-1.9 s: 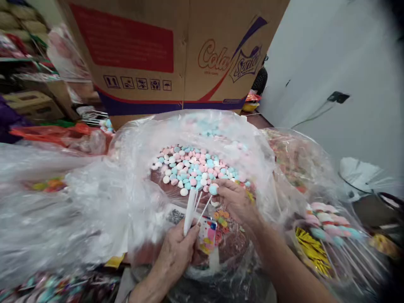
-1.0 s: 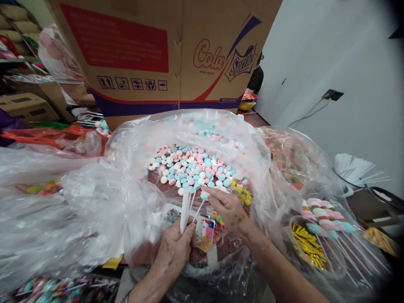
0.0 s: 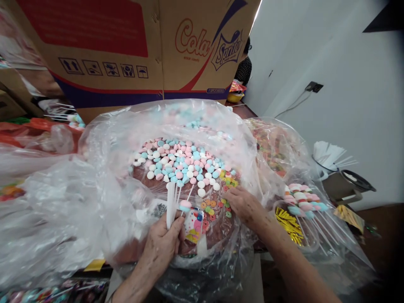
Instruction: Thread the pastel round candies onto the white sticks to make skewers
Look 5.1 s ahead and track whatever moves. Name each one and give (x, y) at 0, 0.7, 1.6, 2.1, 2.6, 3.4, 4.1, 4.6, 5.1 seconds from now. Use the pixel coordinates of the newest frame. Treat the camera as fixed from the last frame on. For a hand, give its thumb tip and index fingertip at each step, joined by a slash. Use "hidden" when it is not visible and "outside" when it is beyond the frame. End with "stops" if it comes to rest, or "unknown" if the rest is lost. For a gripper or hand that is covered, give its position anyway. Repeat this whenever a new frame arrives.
bundle of white sticks: (170, 205) (171, 206) (171, 205) (175, 207) (179, 207) stops
white skewer stick: (185, 208) (185, 207) (185, 207) (188, 209) (190, 210) stops
blue round candy: (184, 209) (184, 208) (184, 208) (188, 210) (190, 210) (189, 210) (192, 212) stops
pink round candy: (186, 204) (186, 203) (186, 203) (190, 205) (192, 206) stops
orange ring candy: hidden hidden hidden (215, 189) (200, 189) (201, 193) (203, 195) stops
right hand: (230, 199)/(226, 205) (223, 197)/(218, 202) (221, 204)/(217, 208) (218, 190)/(215, 189) (202, 190)/(199, 187) (203, 192)/(198, 195) (204, 195)/(200, 195) stops

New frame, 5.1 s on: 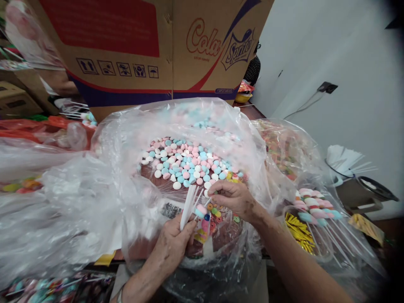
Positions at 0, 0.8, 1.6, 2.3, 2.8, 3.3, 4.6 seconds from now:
bundle of white sticks: (187, 207) (185, 206) (185, 206) (185, 207) (190, 207) (189, 208) (179, 205)
pink round candy: (201, 209) (199, 207) (199, 207) (199, 207) (202, 209) (202, 209) (193, 208)
orange ring candy: (211, 197) hidden hidden hidden hidden hidden (195, 204)
yellow-green ring candy: hidden hidden hidden hidden (215, 191) (214, 191) (196, 201)
right hand: (212, 197)/(209, 197) (221, 199)/(218, 203) (221, 199)/(220, 204) (213, 208)/(209, 209) (216, 195)/(214, 190) (218, 193)/(211, 189) (227, 176)/(221, 174)

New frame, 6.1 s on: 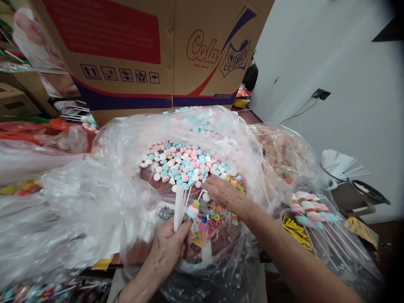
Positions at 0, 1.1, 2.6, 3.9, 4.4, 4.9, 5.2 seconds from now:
yellow-green ring candy: (196, 203) (194, 202) (195, 202) hidden (199, 203) (194, 207) (192, 210)
white round candy: hidden hidden (210, 199) (210, 191) (205, 193) (201, 196) (193, 206)
right hand: (210, 189)/(206, 193) (211, 188)/(208, 187) (213, 199)/(209, 202) (212, 189)/(211, 186) (208, 193)/(200, 185) (205, 200)/(195, 188) (200, 212)/(188, 198)

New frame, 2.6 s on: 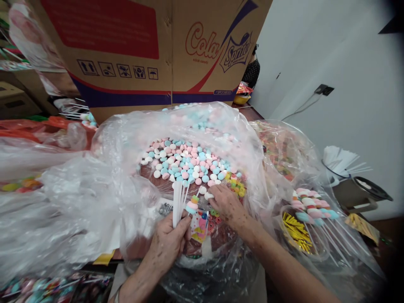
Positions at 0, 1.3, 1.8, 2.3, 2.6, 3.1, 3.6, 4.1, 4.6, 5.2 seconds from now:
bundle of white sticks: (178, 205) hidden (183, 204) (181, 204) (179, 204) (181, 206) (182, 205) (182, 206) (187, 207) (189, 206)
white skewer stick: (191, 209) hidden (195, 210) (191, 211) (190, 212) (193, 212) (193, 213) (193, 213) (197, 215) (198, 214)
blue round candy: (190, 210) hidden (194, 211) (191, 212) (189, 213) (192, 214) (193, 214) (192, 215) (196, 217) (197, 216)
pink round candy: (192, 206) hidden (196, 207) (192, 209) (190, 210) (194, 210) (194, 210) (194, 211) (198, 212) (199, 212)
yellow-green ring candy: (194, 199) hidden (198, 199) (194, 204) (191, 207) (196, 206) (196, 205) (196, 206) (200, 208) (201, 208)
white round candy: (209, 195) (209, 188) (204, 189) (200, 193) (192, 203) (198, 201) (198, 200) (198, 201) (202, 203) (203, 203)
right hand: (212, 196)/(208, 199) (211, 185)/(210, 183) (207, 190)/(200, 181) (204, 196)/(194, 185) (199, 208)/(187, 195) (233, 189)/(229, 191) (232, 201)/(231, 206) (231, 202)/(231, 207) (219, 194)/(218, 192) (214, 194)/(209, 188)

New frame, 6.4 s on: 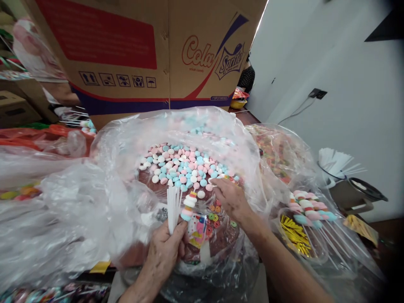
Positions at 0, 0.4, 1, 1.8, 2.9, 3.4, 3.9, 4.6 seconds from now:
bundle of white sticks: (174, 210) (175, 210) (176, 210) (182, 209) (181, 208) (178, 207) (176, 206) (174, 209)
white skewer stick: (186, 215) (187, 216) (188, 216) (192, 217) (192, 216) (264, 218) (322, 219) (315, 215)
red ring candy: (193, 194) (194, 194) (196, 195) (201, 197) (198, 200) hidden hidden hidden
right hand: (214, 188)/(207, 185) (208, 190)/(206, 193) (203, 196)/(196, 195) (206, 188)/(202, 182) (201, 201)/(191, 191) unknown

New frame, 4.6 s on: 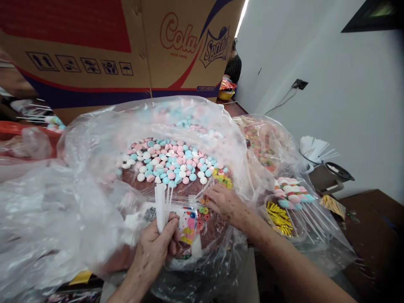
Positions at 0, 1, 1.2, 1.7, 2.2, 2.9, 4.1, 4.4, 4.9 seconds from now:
right hand: (207, 201)/(206, 202) (221, 199)/(221, 203) (216, 198)/(215, 202) (212, 203)/(210, 204) (199, 216)/(198, 218) (204, 216)/(200, 218) (206, 199)/(203, 204) (205, 195)/(200, 199) (202, 203)/(202, 212)

